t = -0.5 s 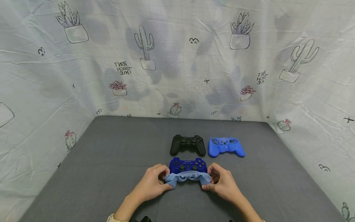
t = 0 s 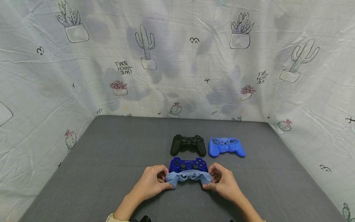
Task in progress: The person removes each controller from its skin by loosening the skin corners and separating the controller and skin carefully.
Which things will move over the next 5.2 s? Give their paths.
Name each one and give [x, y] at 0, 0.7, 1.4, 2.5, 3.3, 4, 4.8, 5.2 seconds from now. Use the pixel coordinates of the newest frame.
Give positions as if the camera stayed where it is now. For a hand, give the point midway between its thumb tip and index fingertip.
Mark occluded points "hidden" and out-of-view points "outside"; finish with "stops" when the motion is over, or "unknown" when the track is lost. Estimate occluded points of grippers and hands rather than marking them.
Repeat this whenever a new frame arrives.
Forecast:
pale blue silicone controller skin: [189, 175] [190, 179] [192, 181] [192, 183] [192, 184] [192, 181] [191, 181] [193, 176]
left hand: [169, 185] [173, 190] [175, 193] [175, 194] [175, 193] [177, 190] [181, 181] [180, 178]

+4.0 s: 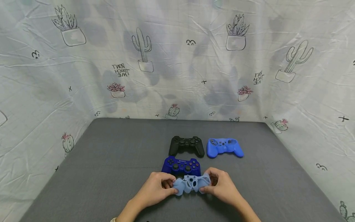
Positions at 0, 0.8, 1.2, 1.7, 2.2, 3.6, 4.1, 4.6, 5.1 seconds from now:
pale blue silicone controller skin: [191, 182] [190, 181] [192, 176] [188, 174] [188, 172] [188, 170] [191, 168] [206, 166] [215, 167]
left hand: [175, 191] [179, 181] [178, 179] [175, 174] [171, 171] [168, 167] [173, 169] [187, 167] [197, 167]
right hand: [201, 187] [199, 181] [201, 177] [200, 173] [202, 174] [205, 173] [207, 171] [222, 172] [231, 173]

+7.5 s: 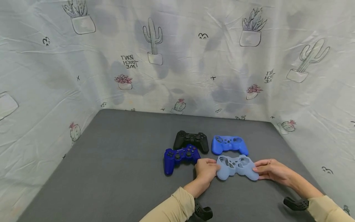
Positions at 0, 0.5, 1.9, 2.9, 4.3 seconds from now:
dark blue game controller: [183, 155] [183, 155] [183, 155] [183, 155] [191, 160]
left hand: [218, 166] [218, 164] [167, 154] [159, 158] [172, 161]
right hand: [253, 170] [255, 170] [212, 165] [202, 154] [207, 162]

